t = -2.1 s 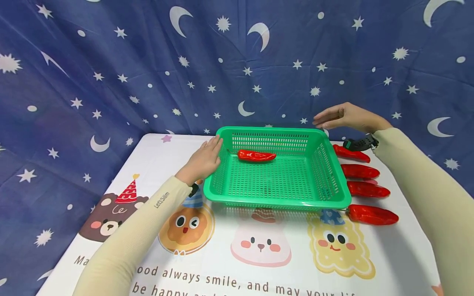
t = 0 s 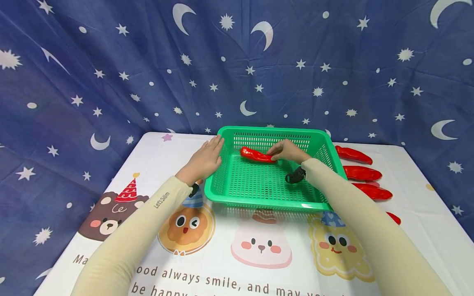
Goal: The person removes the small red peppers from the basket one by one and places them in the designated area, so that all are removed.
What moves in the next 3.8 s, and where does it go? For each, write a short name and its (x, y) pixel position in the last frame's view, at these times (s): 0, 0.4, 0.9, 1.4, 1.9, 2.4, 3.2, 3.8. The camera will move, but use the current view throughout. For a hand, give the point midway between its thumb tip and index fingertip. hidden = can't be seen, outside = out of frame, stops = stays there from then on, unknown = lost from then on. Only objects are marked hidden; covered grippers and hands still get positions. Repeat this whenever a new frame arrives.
small red pepper: (258, 155) (257, 160) (256, 160) (254, 160) (256, 157) (261, 156) (272, 144) (288, 139)
right hand: (268, 157) (267, 159) (267, 160) (265, 161) (267, 154) (271, 145) (284, 134) (302, 131)

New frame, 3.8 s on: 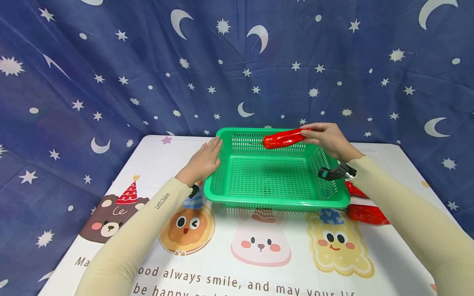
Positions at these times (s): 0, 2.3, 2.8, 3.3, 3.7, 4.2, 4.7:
small red pepper: (284, 139) hidden hidden (375, 232) (379, 233) (383, 236) (383, 236)

